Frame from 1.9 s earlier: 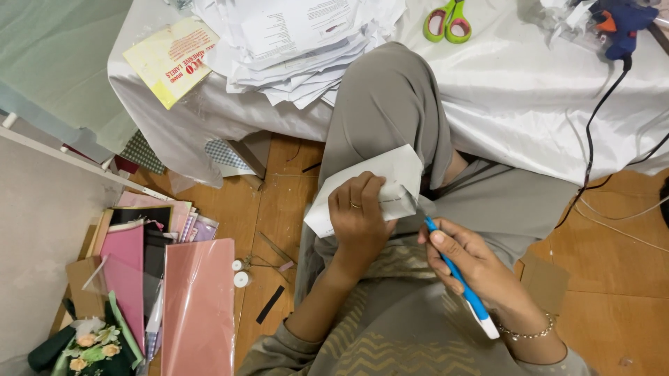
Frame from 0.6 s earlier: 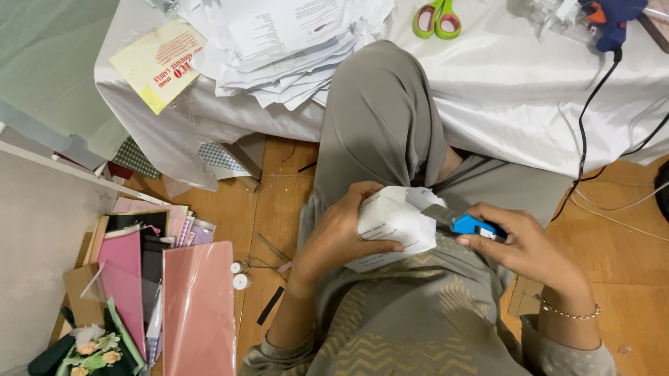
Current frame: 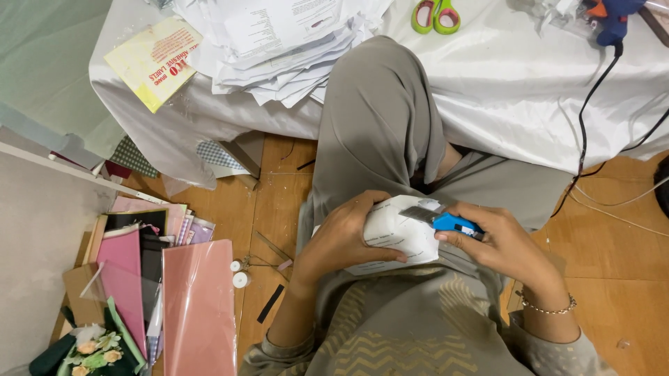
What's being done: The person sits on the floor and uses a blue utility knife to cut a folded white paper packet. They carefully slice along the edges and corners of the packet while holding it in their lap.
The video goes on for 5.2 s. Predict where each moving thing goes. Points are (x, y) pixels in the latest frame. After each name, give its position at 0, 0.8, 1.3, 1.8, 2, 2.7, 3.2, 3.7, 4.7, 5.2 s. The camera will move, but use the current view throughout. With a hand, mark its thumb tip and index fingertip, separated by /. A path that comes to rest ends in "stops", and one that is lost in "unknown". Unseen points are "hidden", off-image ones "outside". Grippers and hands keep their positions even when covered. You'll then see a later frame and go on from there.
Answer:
blue utility knife: (456, 223) (472, 220) (462, 232) (461, 234) (453, 234) (459, 229) (463, 225) (456, 222) (450, 228) (450, 225)
folded white paper packet: (395, 234) (383, 215) (388, 220) (382, 212) (391, 216) (395, 220) (397, 228) stops
left hand: (406, 262)/(391, 201) (386, 234)/(363, 179) (391, 243)/(371, 185) (384, 231)/(359, 177) (394, 242)/(372, 184) (397, 246)/(380, 190) (396, 259)/(386, 197) (399, 251)/(393, 202) (400, 245)/(392, 196) (396, 237)/(386, 192)
right hand: (440, 237)/(445, 234) (456, 231)/(466, 236) (445, 244)/(456, 251) (444, 246)/(453, 250) (438, 245)/(452, 252) (443, 241)/(455, 233) (446, 238)/(464, 237) (450, 225)/(462, 236) (445, 230)/(453, 221) (441, 231)/(450, 225)

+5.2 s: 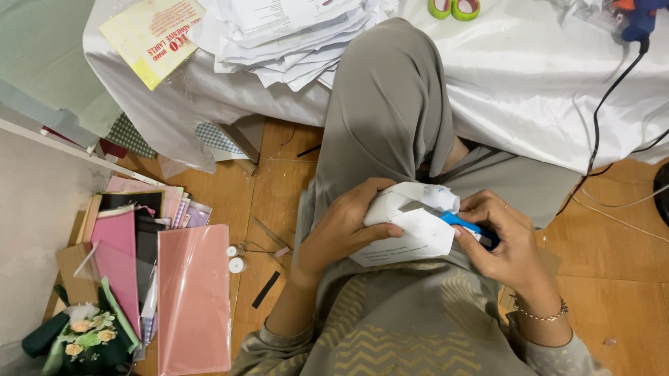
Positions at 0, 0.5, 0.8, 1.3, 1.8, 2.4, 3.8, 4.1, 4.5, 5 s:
blue utility knife: (460, 222) (455, 224) (460, 224) (455, 225) (459, 227) (464, 231) (466, 243) (450, 238) (431, 232) (452, 219)
folded white paper packet: (406, 225) (408, 225) (407, 224) (408, 227) (396, 221) (378, 200) (390, 147) (378, 144) (378, 136) (390, 142)
left hand: (406, 233)/(397, 185) (410, 232)/(399, 185) (408, 229)/(398, 184) (417, 238)/(405, 191) (416, 240)/(401, 194) (398, 220)/(375, 173) (405, 206)/(423, 199) (382, 191)/(400, 183) (392, 206)/(356, 144) (396, 182)/(344, 142)
right hand: (451, 228)/(460, 222) (445, 226)/(449, 223) (452, 227)/(460, 224) (445, 229)/(450, 225) (426, 230)/(430, 214) (430, 236)/(429, 226) (425, 248)/(431, 238) (415, 245)/(418, 236) (410, 239)/(415, 238) (427, 223)/(435, 201)

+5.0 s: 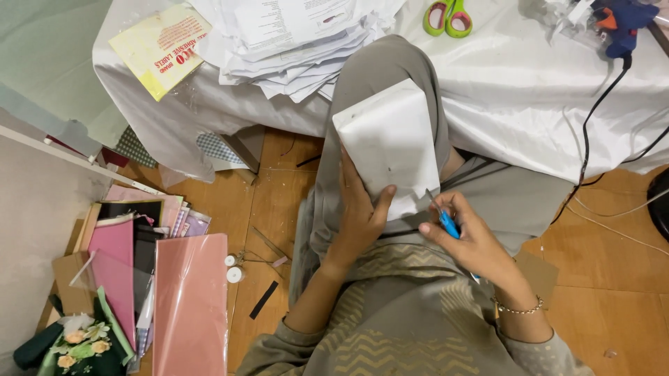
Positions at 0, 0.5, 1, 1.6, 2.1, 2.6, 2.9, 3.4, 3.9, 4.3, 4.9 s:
blue utility knife: (448, 225) (439, 221) (422, 231) (415, 219) (414, 223) (417, 221) (421, 214) (448, 197) (449, 198) (429, 210) (424, 213)
folded white paper packet: (388, 149) (389, 155) (378, 156) (398, 194) (394, 201) (395, 178) (402, 171) (405, 177) (384, 185) (377, 190) (366, 188)
left hand: (394, 189)/(343, 150) (364, 174)/(336, 136) (346, 166)/(329, 137) (368, 177)/(372, 151) (380, 225)/(378, 168) (373, 203)/(363, 159) (378, 198)/(363, 157) (382, 204)/(374, 161) (358, 205)/(354, 162) (356, 207)/(372, 155) (360, 190)/(375, 160)
right hand: (425, 228)/(432, 207) (433, 227)/(427, 221) (411, 242)/(421, 224) (401, 225)/(402, 207) (401, 230)/(403, 212) (403, 228)/(407, 209) (408, 217)/(417, 201) (439, 195)/(452, 183) (436, 195)/(447, 181) (414, 210)/(421, 190) (410, 214)/(413, 197)

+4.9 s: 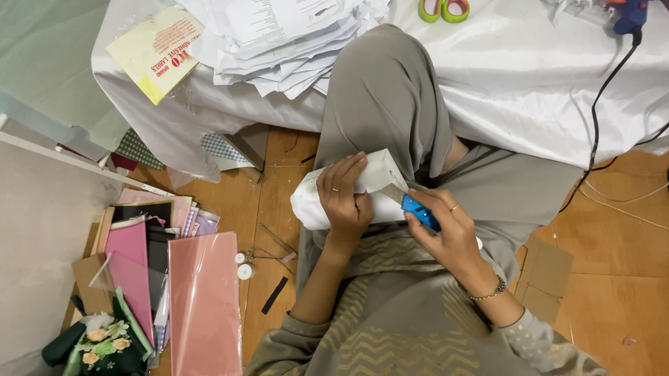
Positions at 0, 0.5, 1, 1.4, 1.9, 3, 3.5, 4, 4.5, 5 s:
blue utility knife: (419, 211) (422, 211) (415, 214) (411, 212) (450, 195) (410, 221) (408, 220) (408, 213) (436, 223) (438, 227)
folded white paper packet: (361, 188) (360, 189) (357, 192) (355, 192) (348, 194) (333, 185) (334, 186) (339, 191) (344, 199) (349, 187)
left hand: (354, 190)/(368, 159) (351, 190)/(366, 162) (338, 192)/(354, 165) (348, 192)/(355, 169) (327, 192)/(335, 168) (304, 179)/(313, 157) (306, 181)/(314, 157) (326, 185)/(314, 156) (353, 206)/(323, 172) (368, 198)/(336, 170)
right hand: (406, 213)/(408, 195) (411, 211)/(411, 196) (409, 219)/(404, 201) (405, 214)/(400, 195) (446, 196)/(440, 179) (399, 228)/(392, 209) (397, 228)/(391, 207) (407, 215)/(393, 200) (436, 203)/(422, 221) (431, 218)/(434, 200)

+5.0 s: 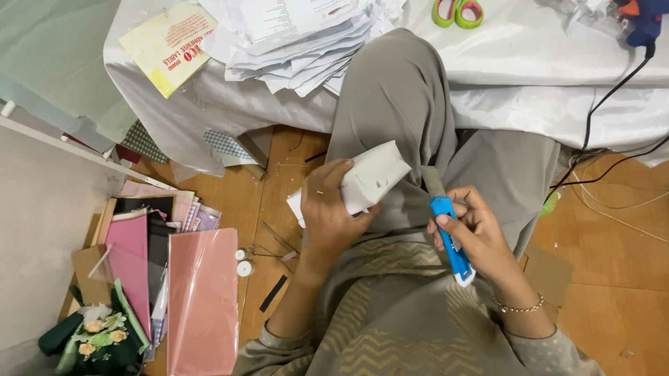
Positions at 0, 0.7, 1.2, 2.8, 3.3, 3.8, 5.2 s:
blue utility knife: (447, 227) (441, 223) (445, 226) (570, 191) (567, 194) (569, 193) (514, 222)
folded white paper packet: (361, 182) (362, 181) (371, 188) (473, 188) (473, 193) (471, 190) (415, 197)
left hand: (379, 194)/(349, 165) (385, 195)/(357, 165) (398, 208)/(376, 172) unknown
right hand: (440, 218)/(444, 199) (432, 228)/(435, 214) (423, 232)/(433, 209) (525, 179)/(540, 152) (524, 179)/(537, 152) (509, 195)/(534, 153) (516, 208)/(510, 200)

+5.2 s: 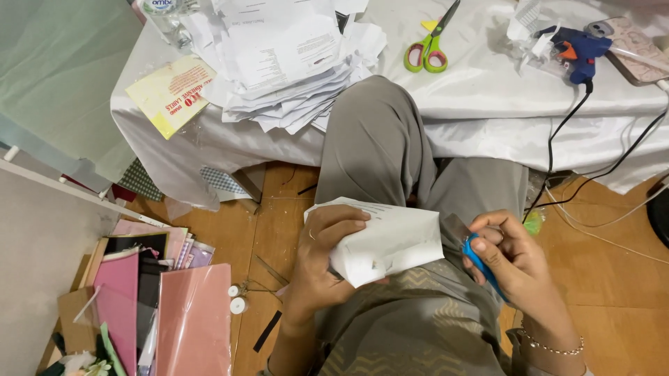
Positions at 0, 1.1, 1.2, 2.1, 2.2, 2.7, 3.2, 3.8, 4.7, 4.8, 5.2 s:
blue utility knife: (476, 256) (463, 257) (462, 257) (448, 272) (443, 272) (445, 269) (430, 264) (432, 256) (426, 254) stops
folded white paper packet: (378, 239) (394, 243) (392, 243) (374, 246) (368, 241) (372, 227) (344, 213) (351, 214) (357, 213) stops
left hand: (391, 278)/(363, 225) (408, 279)/(374, 213) (409, 285)/(372, 220) (399, 276)/(362, 231) (395, 267)/(358, 228) (393, 246)/(369, 204) (366, 231)/(349, 204) (366, 223)/(356, 204) (375, 216)/(369, 203) stops
right hand: (476, 243)/(471, 235) (467, 251)/(472, 248) (464, 252)/(471, 250) (443, 258)/(445, 259) (437, 252)/(438, 253) (427, 236)/(430, 225) (409, 255)/(417, 232) (412, 237)/(420, 224) stops

